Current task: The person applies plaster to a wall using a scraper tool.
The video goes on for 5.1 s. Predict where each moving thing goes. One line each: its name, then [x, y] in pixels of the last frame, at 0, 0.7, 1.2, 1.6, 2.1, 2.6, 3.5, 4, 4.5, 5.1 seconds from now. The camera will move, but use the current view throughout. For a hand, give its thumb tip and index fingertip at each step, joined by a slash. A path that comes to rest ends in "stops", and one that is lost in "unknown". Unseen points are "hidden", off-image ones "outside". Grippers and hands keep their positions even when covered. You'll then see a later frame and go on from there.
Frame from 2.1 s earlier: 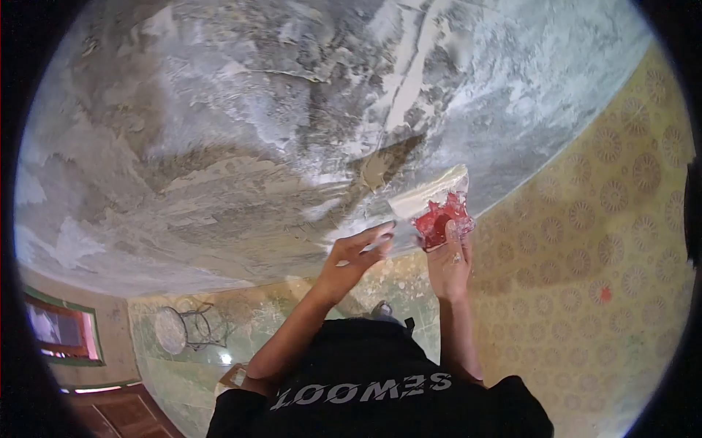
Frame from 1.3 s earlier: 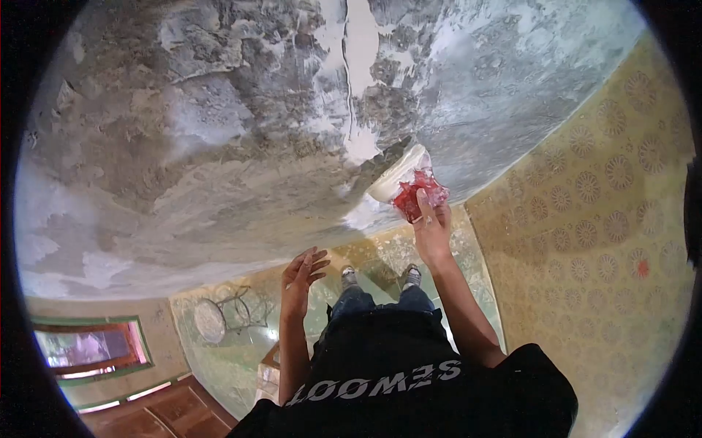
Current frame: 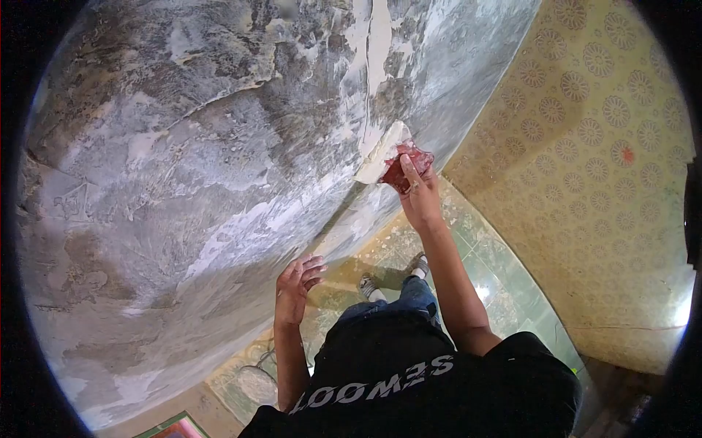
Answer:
red plaster scraper: [396, 160] [401, 123] [459, 83] [425, 68] outside hidden [469, 54] [433, 43] [448, 34] outside
left hand: [298, 265]/[310, 255] [282, 273]/[296, 261] [280, 266]/[295, 258] [280, 263]/[295, 258] [279, 265]/[296, 256] [275, 266]/[292, 256] [300, 265]/[312, 255] [299, 261]/[312, 252] [294, 265]/[307, 254] [292, 260]/[305, 253]
right hand: [406, 156]/[398, 149] [420, 130]/[416, 117] [488, 95]/[477, 72] [454, 76]/[446, 63] outside unknown

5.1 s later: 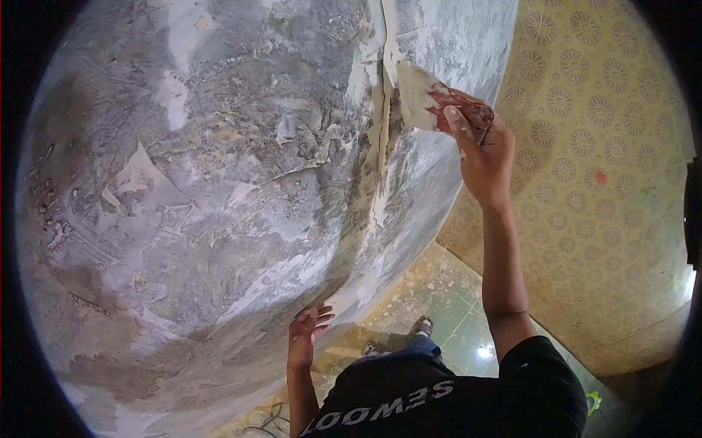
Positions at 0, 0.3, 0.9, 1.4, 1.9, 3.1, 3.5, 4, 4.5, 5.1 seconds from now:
red plaster scraper: [439, 104] [443, 86] [427, 104] [413, 114] [407, 123] [397, 145] [398, 157] [389, 174] [389, 192] [381, 201]
right hand: [451, 111]/[442, 95] [453, 92]/[446, 73] [436, 111]/[431, 87] [413, 127]/[414, 94] [405, 139]/[407, 103] [398, 164]/[402, 119] [405, 179]/[407, 135] [393, 195]/[396, 153] [388, 208]/[396, 168] [384, 220]/[387, 183]

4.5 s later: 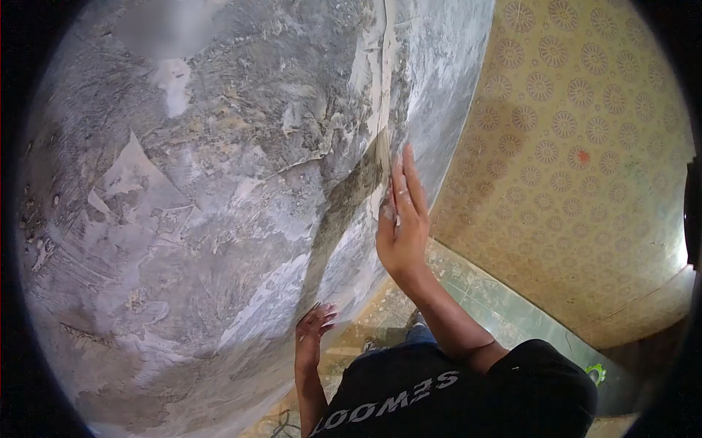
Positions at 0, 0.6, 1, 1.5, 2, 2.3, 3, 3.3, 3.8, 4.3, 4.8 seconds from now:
red plaster scraper: [391, 181] [383, 191] [384, 203] [395, 195] [387, 200] [411, 182] [422, 53] [407, 74] [398, 202] [404, 136] [423, 148]
left hand: [321, 313]/[328, 306] [318, 317]/[326, 309] [319, 318]/[327, 310] [321, 314]/[329, 308] [323, 313]/[331, 307] [323, 312]/[332, 308] [333, 310]/[339, 303] [352, 303]/[356, 296] [359, 302]/[362, 295] stops
right hand: [391, 198]/[397, 156] [387, 211]/[389, 172] [387, 219]/[392, 183] [396, 204]/[403, 173] [388, 215]/[391, 181] [410, 199]/[418, 166] [466, 78]/[436, 53] [429, 102]/[410, 81] [411, 217]/[395, 208] [419, 160]/[403, 145] [439, 174]/[431, 150]

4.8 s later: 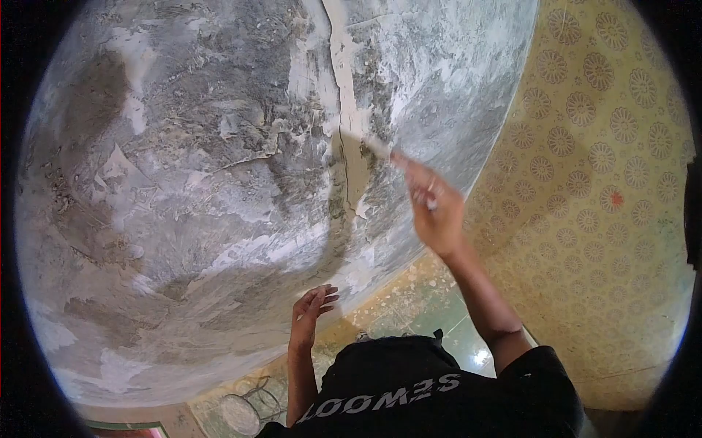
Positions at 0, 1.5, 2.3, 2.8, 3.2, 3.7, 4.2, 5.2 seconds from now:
red plaster scraper: [392, 157] [370, 226] [368, 231] [357, 84] [364, 221] [402, 87] [388, 204] [414, 143]
right hand: [410, 186]/[394, 160] [393, 237]/[376, 222] [384, 238]/[370, 225] [394, 104]/[360, 75] [374, 236]/[355, 222] [429, 105]/[411, 79] [401, 217]/[383, 203] [422, 156]/[413, 125]

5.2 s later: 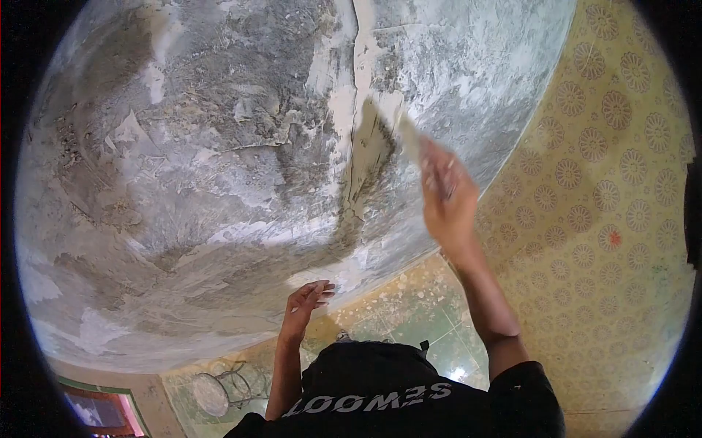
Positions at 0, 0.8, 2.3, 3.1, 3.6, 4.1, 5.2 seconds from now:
red plaster scraper: [422, 153] [452, 131] [375, 167] [354, 217] [390, 137] [419, 146] [365, 227]
right hand: [428, 168]/[424, 136] [453, 142]/[453, 119] [368, 187]/[357, 165] [359, 238]/[339, 223] [382, 159]/[372, 128] [424, 169]/[417, 141] [371, 247]/[350, 231]

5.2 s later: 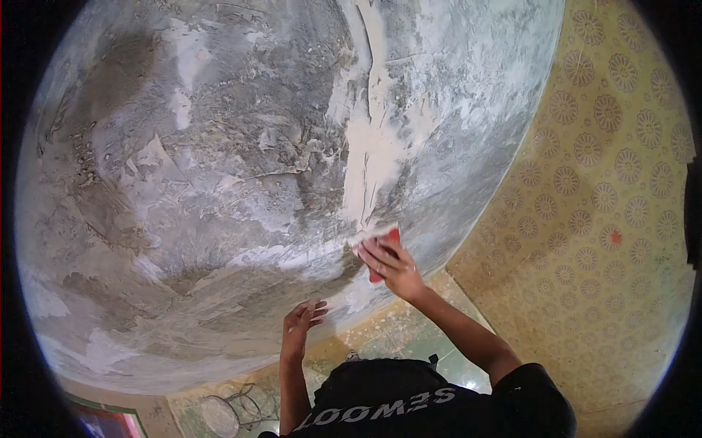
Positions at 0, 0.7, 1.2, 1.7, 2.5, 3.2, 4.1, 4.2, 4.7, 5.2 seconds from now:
red plaster scraper: [377, 247] [385, 198] [489, 121] [420, 160] [419, 158] [419, 95] [405, 257] [409, 254] [403, 277] [406, 269]
left hand: [312, 307]/[320, 303] [313, 303]/[320, 297] [315, 300]/[323, 295] [320, 299]/[327, 296] [325, 302]/[332, 297] [321, 297]/[327, 293] [406, 300]/[407, 293] [409, 297]/[411, 291] [407, 289]/[407, 282] [394, 277]/[400, 275]
right hand: [384, 266]/[364, 251] [388, 216]/[363, 209] [493, 126]/[489, 109] [426, 181]/[412, 154] [421, 183]/[405, 157] [442, 120]/[426, 87] [417, 265]/[403, 251] [418, 263]/[411, 248] [424, 284]/[416, 275] [425, 264]/[426, 276]

